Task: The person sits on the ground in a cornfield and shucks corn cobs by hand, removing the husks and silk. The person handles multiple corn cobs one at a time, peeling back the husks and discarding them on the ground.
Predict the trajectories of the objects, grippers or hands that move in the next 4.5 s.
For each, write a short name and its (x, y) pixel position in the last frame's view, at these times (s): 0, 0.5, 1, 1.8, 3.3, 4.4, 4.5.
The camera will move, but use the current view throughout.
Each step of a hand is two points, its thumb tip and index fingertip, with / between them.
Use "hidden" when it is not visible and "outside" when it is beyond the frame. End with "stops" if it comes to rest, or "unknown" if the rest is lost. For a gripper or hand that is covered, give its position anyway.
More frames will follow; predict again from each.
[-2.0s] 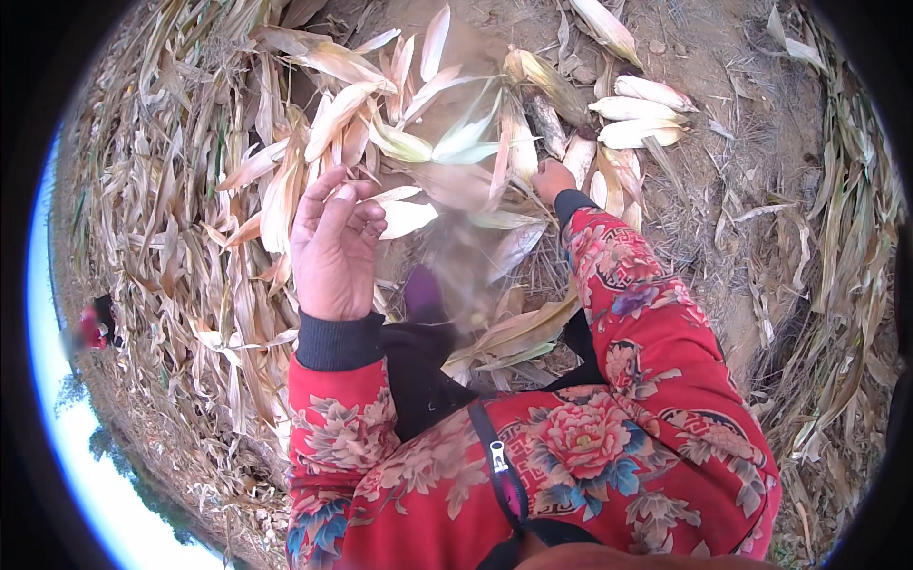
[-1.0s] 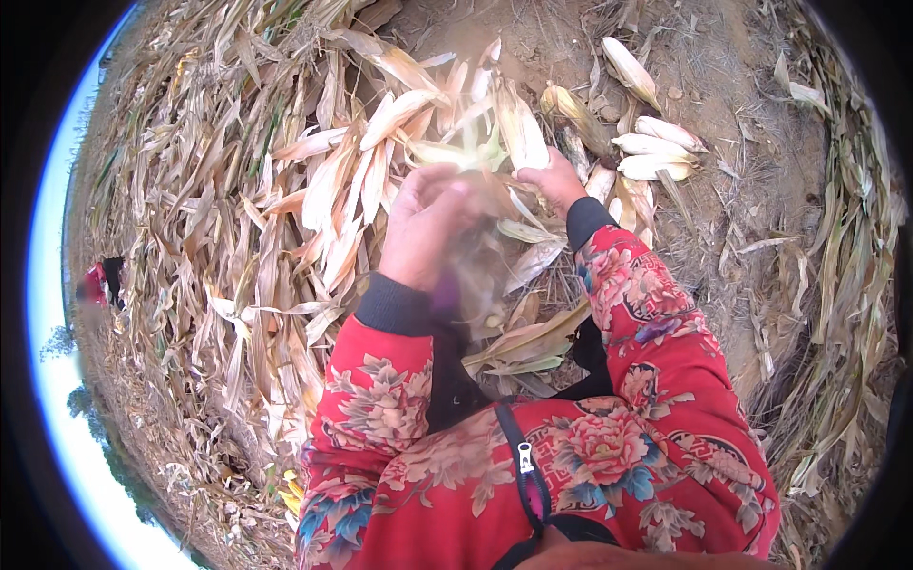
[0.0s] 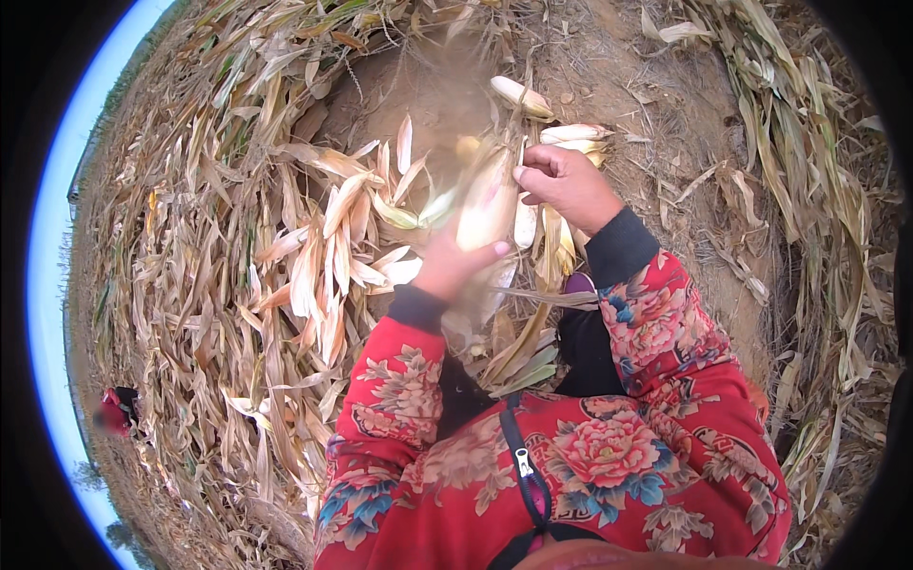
ear of corn: (488, 207) (491, 196) (451, 200) (476, 211) (485, 217) (384, 206) (373, 213)
left hand: (505, 247)/(486, 207) (513, 233)/(484, 194) (450, 196)/(460, 190) (442, 180)/(478, 184) (453, 201)/(473, 208) (351, 198)/(389, 186) (333, 207)/(373, 191)
right hand: (517, 171)/(515, 175) (526, 159)/(519, 156) (504, 155)/(490, 159) (508, 160)/(505, 166) (517, 171)/(510, 171) (456, 280)/(455, 270) (447, 328)/(444, 317)

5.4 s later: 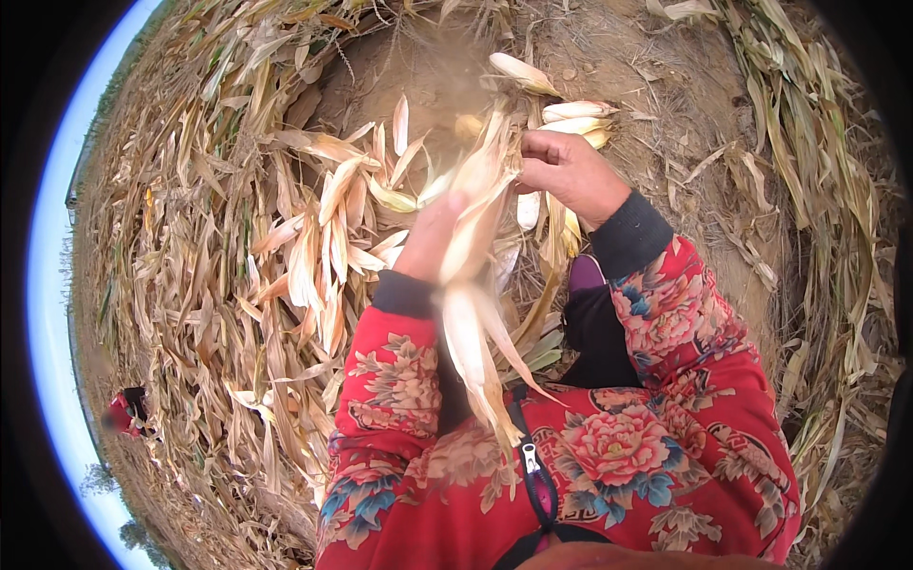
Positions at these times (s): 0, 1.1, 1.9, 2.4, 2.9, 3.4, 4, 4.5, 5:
ear of corn: (476, 207) (477, 194) (441, 181) (401, 195) (483, 190) (488, 193) (472, 192) (477, 190) (494, 196)
left hand: (452, 188)/(482, 193) (477, 204)/(472, 182) (456, 178)/(465, 174) (372, 168)/(405, 160) (503, 203)/(481, 179) (512, 214)/(477, 177) (494, 214)/(477, 182) (502, 210)/(471, 189) (518, 219)/(482, 185)
right hand: (507, 165)/(501, 166) (502, 152)/(492, 155) (506, 147)/(490, 141) (460, 310)/(457, 287) (510, 159)/(508, 147) (523, 169)/(518, 158) (552, 126)/(564, 98) (554, 133)/(550, 130) (521, 168)/(518, 168)

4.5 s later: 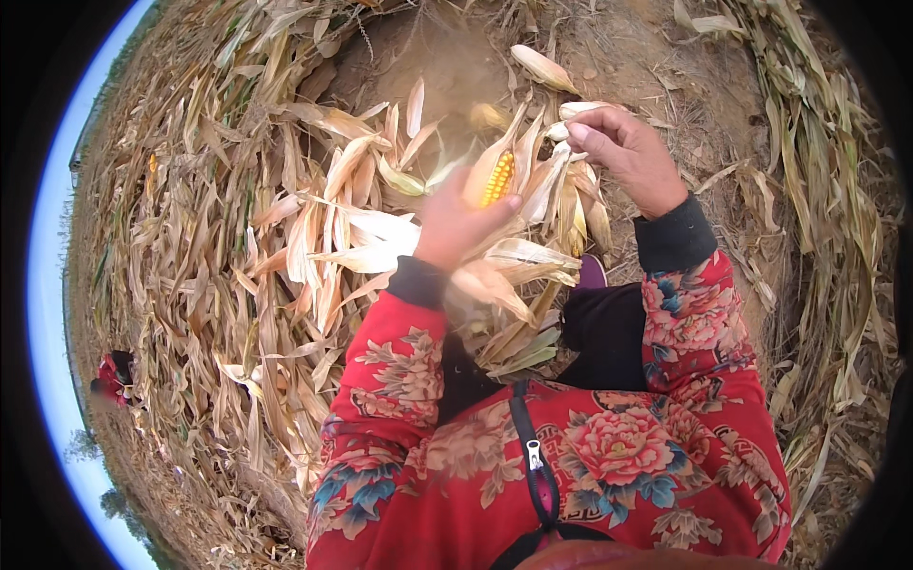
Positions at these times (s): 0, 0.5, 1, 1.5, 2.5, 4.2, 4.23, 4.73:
ear of corn: (492, 178) (509, 186) (510, 188) (504, 186) (528, 213) (460, 168) (454, 170) (474, 172)
tuft of brown corn silk: hidden hidden hidden hidden (555, 128) (673, 115) (677, 115) (645, 101)
left hand: (517, 201)/(485, 177) (533, 211)/(498, 174) (532, 212)/(504, 172) (514, 201)/(512, 175) (533, 242)/(526, 184) (476, 192)/(450, 153) (473, 190)/(446, 152) (485, 198)/(456, 155)
right hand: (579, 129)/(573, 126) (540, 160)/(536, 161) (545, 160)/(538, 159) (556, 147)/(545, 137) (549, 130)/(539, 145) (681, 109)/(672, 108) (687, 110)/(679, 108) (631, 104)/(620, 104)

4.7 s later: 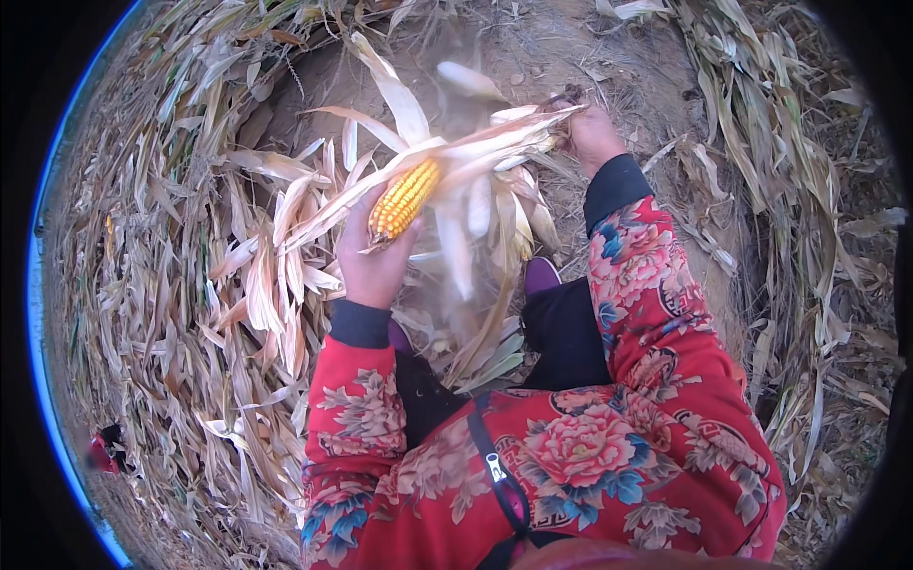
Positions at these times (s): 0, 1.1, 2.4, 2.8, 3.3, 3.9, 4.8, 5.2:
ear of corn: (404, 198) (378, 196) (412, 201) (436, 204) (471, 198) (421, 212) (428, 217) (417, 238)
tuft of brown corn silk: (568, 97) (707, 146) hidden hidden hidden hidden hidden hidden
left hand: (418, 222)/(384, 185) (390, 207)/(364, 185) (424, 220)/(391, 184) (429, 228)/(438, 190) (316, 193)/(328, 180) (338, 187)/(388, 174) (328, 192)/(380, 177) (328, 195)/(369, 183)
right hand: (554, 102)/(543, 104) (708, 147)/(694, 139) (584, 213)/(569, 201) (442, 175)/(433, 183) (461, 199)/(457, 163) (439, 236)/(428, 196) (435, 237)/(428, 192) (427, 252)/(410, 207)

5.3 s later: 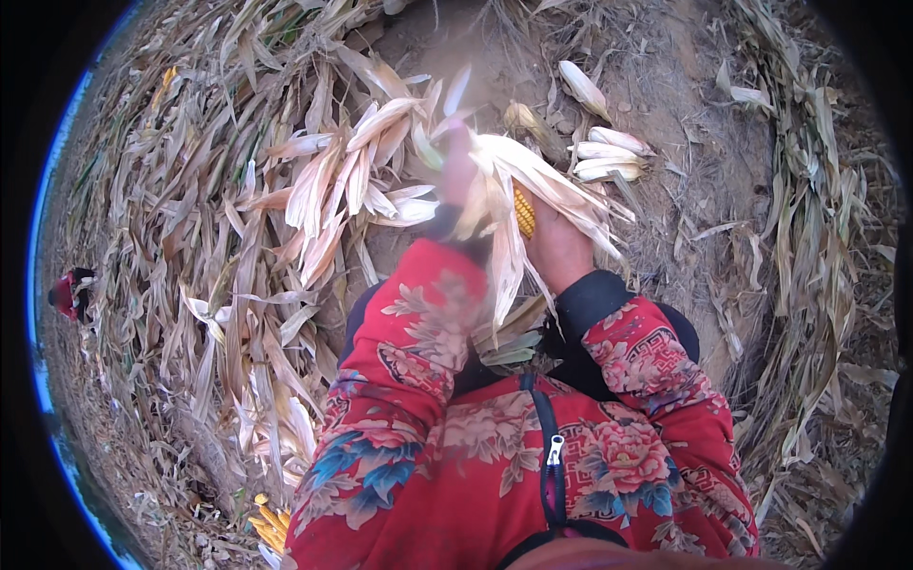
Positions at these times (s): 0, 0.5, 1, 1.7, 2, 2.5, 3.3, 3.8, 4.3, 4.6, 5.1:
ear of corn: (521, 204) (518, 196) (585, 155) (526, 177) (516, 180) (519, 182) (527, 193) (519, 215) (489, 251) (494, 243) (505, 179)
bunch of pale corn husks: hidden (443, 183) (287, 160) (313, 198) stops
thin strip of corn husk: hidden hidden hidden hidden hidden hidden (482, 78) (454, 111) (399, 113) (270, 140) hidden
left hand: (447, 124)/(486, 130) (445, 134)/(466, 142) (224, 171)/(245, 158) (513, 135)/(521, 135) (506, 140)/(507, 140) (523, 149)/(506, 136) (509, 139)/(526, 142) (465, 124)/(488, 131) (401, 119)/(419, 122) (326, 109)/(323, 114) (504, 128)/(500, 133)
right hand: (517, 225)/(527, 177) (522, 244)/(528, 187) (571, 190)/(582, 159) (540, 202)/(555, 163) (549, 195)/(554, 176) (559, 208)/(554, 186) (538, 202)/(547, 169) (524, 253)/(537, 208) (478, 263)/(476, 256) (484, 257)/(490, 242) (514, 214)/(510, 206)

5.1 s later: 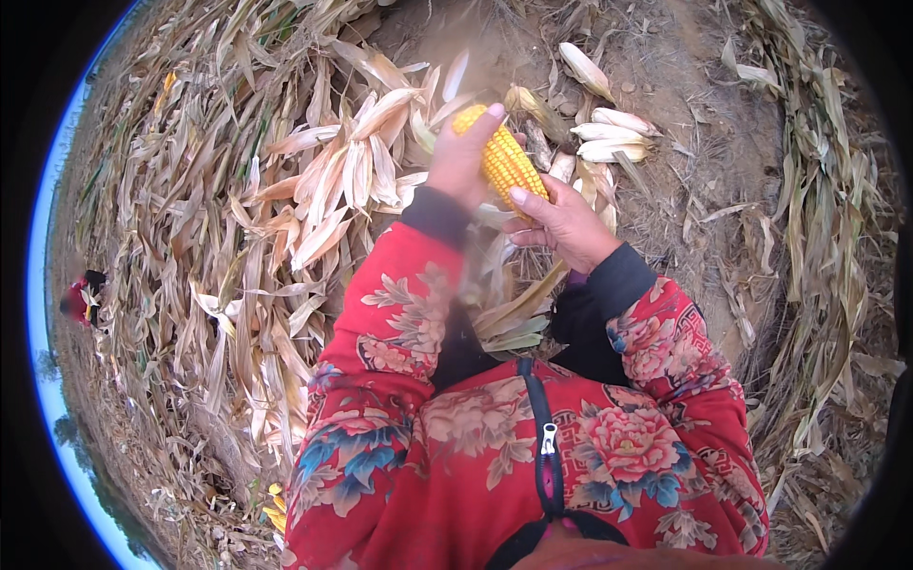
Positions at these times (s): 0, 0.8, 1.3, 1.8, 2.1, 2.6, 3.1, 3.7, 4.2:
ear of corn: (504, 160) (466, 148) (341, 328) hidden hidden hidden hidden hidden hidden
left hand: (499, 109)/(497, 114) (463, 100)/(427, 99) (356, 325)/(329, 311) (341, 496)/(335, 501) (346, 353)/(335, 365) (461, 201)/(438, 196) (439, 218)/(422, 212) (458, 127)/(461, 127) (426, 144)/(432, 146)
right hand: (512, 195)/(510, 188) (617, 121)/(598, 129) (572, 133)/(557, 129) (561, 139)/(550, 139) (672, 149)/(654, 144) (731, 378)/(725, 381) (680, 412)/(683, 409) (611, 131)/(611, 129) (544, 176)/(554, 173)

